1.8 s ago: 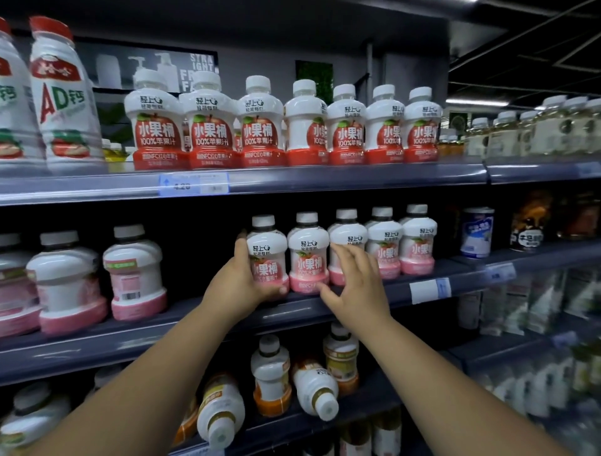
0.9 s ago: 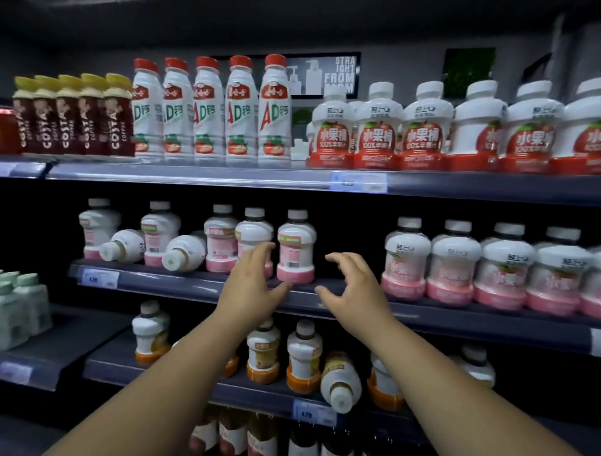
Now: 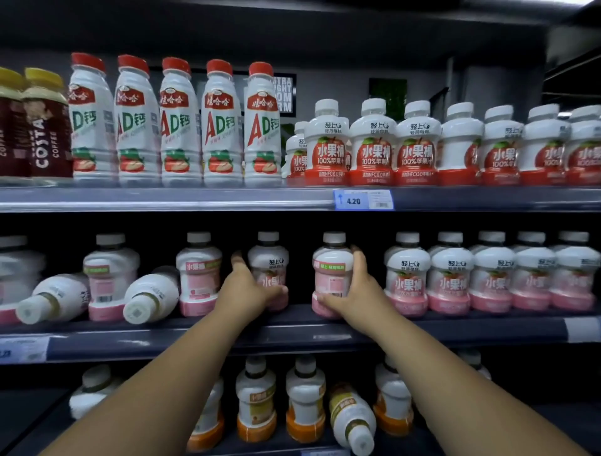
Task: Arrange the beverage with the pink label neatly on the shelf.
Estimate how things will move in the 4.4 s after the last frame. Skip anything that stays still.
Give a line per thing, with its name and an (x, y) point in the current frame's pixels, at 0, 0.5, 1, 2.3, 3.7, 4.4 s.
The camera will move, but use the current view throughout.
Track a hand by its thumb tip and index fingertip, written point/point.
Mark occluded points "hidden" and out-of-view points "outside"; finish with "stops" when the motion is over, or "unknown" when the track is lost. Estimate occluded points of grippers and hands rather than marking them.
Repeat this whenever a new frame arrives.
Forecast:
white bottle with pink label: (333, 275) (327, 274) (327, 275) (364, 277) (359, 276) (359, 276)
white bottle with pink label: (269, 271) (283, 276) (283, 275) (320, 276) stops
white bottle with pink label: (199, 275) (199, 275) (199, 275) (199, 275) (199, 274) (217, 277)
white bottle with pink label: (152, 296) (152, 296) (152, 296) (152, 296) (151, 291) (176, 276)
left hand: (285, 289)/(238, 257) (297, 297)/(259, 263) (303, 309)/(265, 262) (339, 314)/(309, 268) (142, 312)/(150, 286) (196, 294)/(156, 254)
right hand: (319, 296)/(351, 248) (305, 306)/(350, 248) (315, 304)/(358, 252) (365, 317)/(391, 271) (184, 285)/(221, 245) (194, 299)/(243, 246)

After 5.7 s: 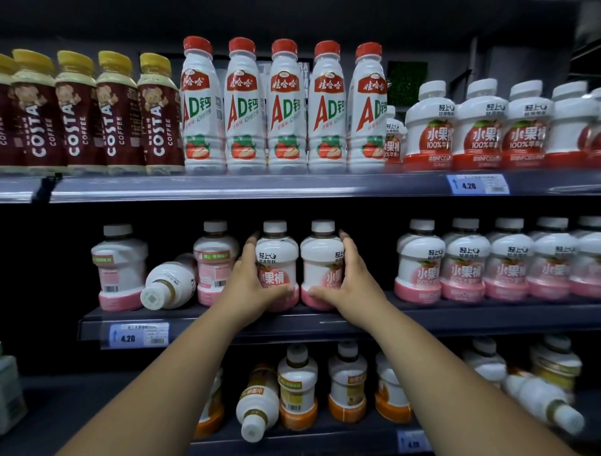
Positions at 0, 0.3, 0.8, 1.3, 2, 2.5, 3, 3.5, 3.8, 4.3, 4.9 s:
white bottle with pink label: (322, 265) (321, 265) (341, 264) (363, 263) (368, 263) stops
white bottle with pink label: (276, 266) (276, 266) (295, 264) (315, 263) (331, 263) stops
white bottle with pink label: (216, 263) (216, 263) (216, 263) (216, 263) (216, 263) (216, 263) (214, 262) (231, 265) (241, 265) (237, 265) (246, 266)
white bottle with pink label: (170, 284) (170, 284) (170, 284) (170, 284) (170, 284) (170, 284) (171, 276) (189, 262) (195, 266) stops
left hand: (294, 288)/(258, 232) (292, 290)/(266, 249) (307, 284)/(276, 233) (323, 292)/(302, 244) (319, 323)/(300, 264) (205, 334)/(193, 281) (161, 302)/(169, 284) (196, 256)/(171, 231) (207, 281)/(187, 256) (212, 287)/(185, 247) (209, 290)/(189, 258)
right hand: (308, 292)/(341, 231) (310, 286)/(342, 236) (333, 281)/(360, 235) (361, 300)/(386, 242) (355, 326)/(362, 273) (240, 321)/(245, 267) (197, 283)/(226, 231) (214, 287)/(255, 224) (219, 289)/(274, 228) (212, 301)/(262, 234) (224, 298)/(278, 237)

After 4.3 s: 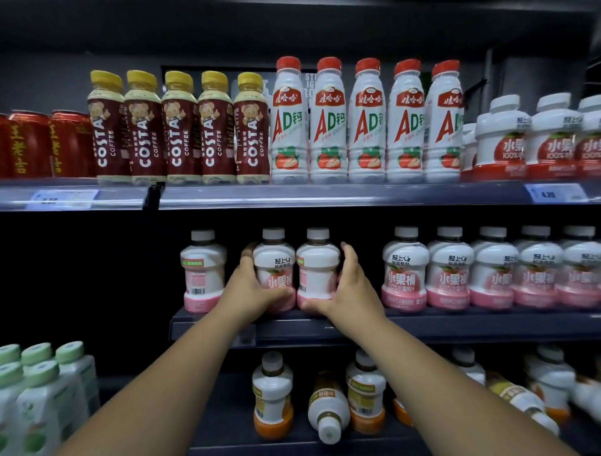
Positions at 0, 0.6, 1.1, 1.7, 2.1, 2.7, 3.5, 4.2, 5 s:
white bottle with pink label: (317, 270) (322, 271) (335, 270) (363, 271) stops
white bottle with pink label: (274, 270) (277, 271) (289, 270) (319, 270) stops
white bottle with pink label: (203, 272) (203, 272) (203, 272) (203, 272) (203, 272) (202, 270) (273, 273) stops
left hand: (294, 291)/(261, 252) (290, 294)/(266, 263) (300, 298)/(274, 262) (330, 298)/(307, 264) (312, 333)/(300, 283) (214, 313)/(197, 275) (290, 302)/(263, 272) (285, 292)/(266, 273) (281, 298)/(268, 274)
right hand: (298, 305)/(340, 241) (307, 302)/(352, 243) (319, 302)/(359, 246) (361, 317)/(377, 262) (341, 334)/(356, 280) (235, 321)/(249, 272) (307, 315)/(320, 268) (321, 320)/(334, 269) (309, 323)/(332, 267)

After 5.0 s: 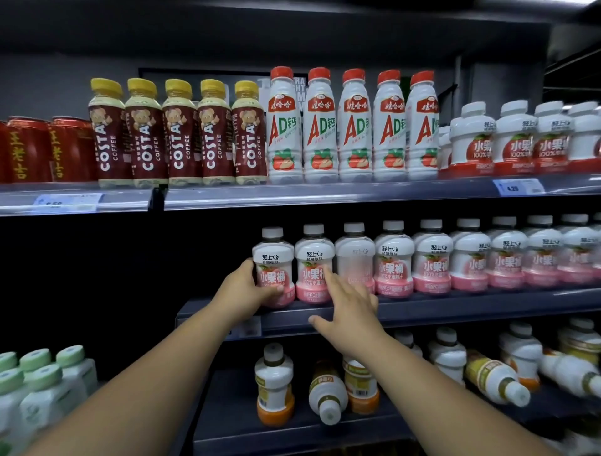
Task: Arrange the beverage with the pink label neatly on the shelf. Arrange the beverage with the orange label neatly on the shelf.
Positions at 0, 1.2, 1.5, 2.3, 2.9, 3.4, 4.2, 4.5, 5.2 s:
white bottle with orange label: (571, 372) (571, 372) (571, 372) (571, 372) (577, 370) (576, 370) (552, 349) stops
left hand: (281, 291)/(267, 269) (455, 350)/(429, 295) (526, 389)/(491, 328) outside outside/(579, 361) outside/(575, 350) (592, 367)/(555, 344) (598, 375)/(547, 347) outside/(545, 347)
right hand: (309, 312)/(327, 260) (494, 345)/(502, 292) outside outside outside (595, 363)/(574, 326) (599, 367)/(595, 325) (597, 372)/(597, 328) outside

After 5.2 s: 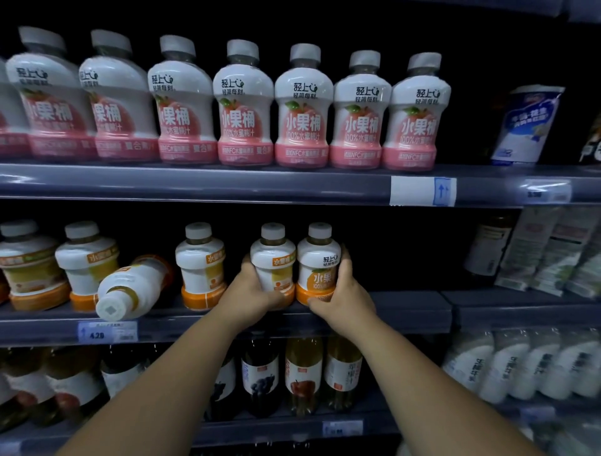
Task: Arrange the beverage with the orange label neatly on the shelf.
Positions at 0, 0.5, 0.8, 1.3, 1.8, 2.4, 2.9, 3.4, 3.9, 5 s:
white bottle with orange label: (318, 265) (320, 266) (320, 265) (342, 265) stops
white bottle with orange label: (273, 265) (272, 265) (275, 266) (298, 265) stops
white bottle with orange label: (201, 267) (201, 267) (201, 267) (201, 267) (201, 267) (199, 266) (209, 267) (220, 266) (220, 265) (228, 266)
white bottle with orange label: (133, 288) (133, 288) (133, 288) (133, 288) (133, 288) (147, 286) (149, 277) (164, 261) (174, 265) (190, 263)
left hand: (293, 300)/(264, 261) (291, 296)/(262, 262) (288, 299)/(265, 269) (318, 301)/(286, 271) (299, 309)/(276, 250) (162, 308)/(152, 261) (149, 285)/(144, 252) (171, 255)/(153, 235) (183, 286)/(156, 255) (195, 295)/(183, 269)
right hand: (304, 299)/(340, 251) (306, 300)/(343, 257) (307, 300)/(340, 261) (331, 300)/(363, 251) (311, 308)/(341, 252) (188, 282)/(215, 232) (194, 274)/(221, 238) (194, 284)/(240, 240) (193, 286)/(245, 244) (212, 299)/(255, 242)

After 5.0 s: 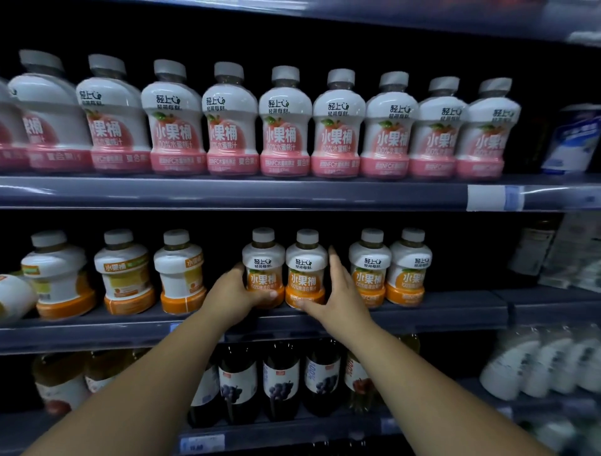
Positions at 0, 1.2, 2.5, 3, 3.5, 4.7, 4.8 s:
white bottle with orange label: (306, 270) (333, 268) (325, 269) stops
white bottle with orange label: (264, 268) (289, 269) stops
white bottle with orange label: (124, 273) (124, 273) (128, 270) (143, 271) (151, 271) stops
left hand: (277, 298)/(260, 274) (299, 340)/(296, 292) (153, 284)/(115, 266) (160, 296)/(136, 270) (160, 292)/(143, 271) (163, 302)/(129, 241) (165, 300)/(137, 248)
right hand: (298, 300)/(331, 247) (314, 339)/(310, 285) (158, 294)/(213, 252) (171, 294)/(225, 248) (165, 300)/(225, 250) (181, 304)/(213, 243) (177, 304)/(225, 243)

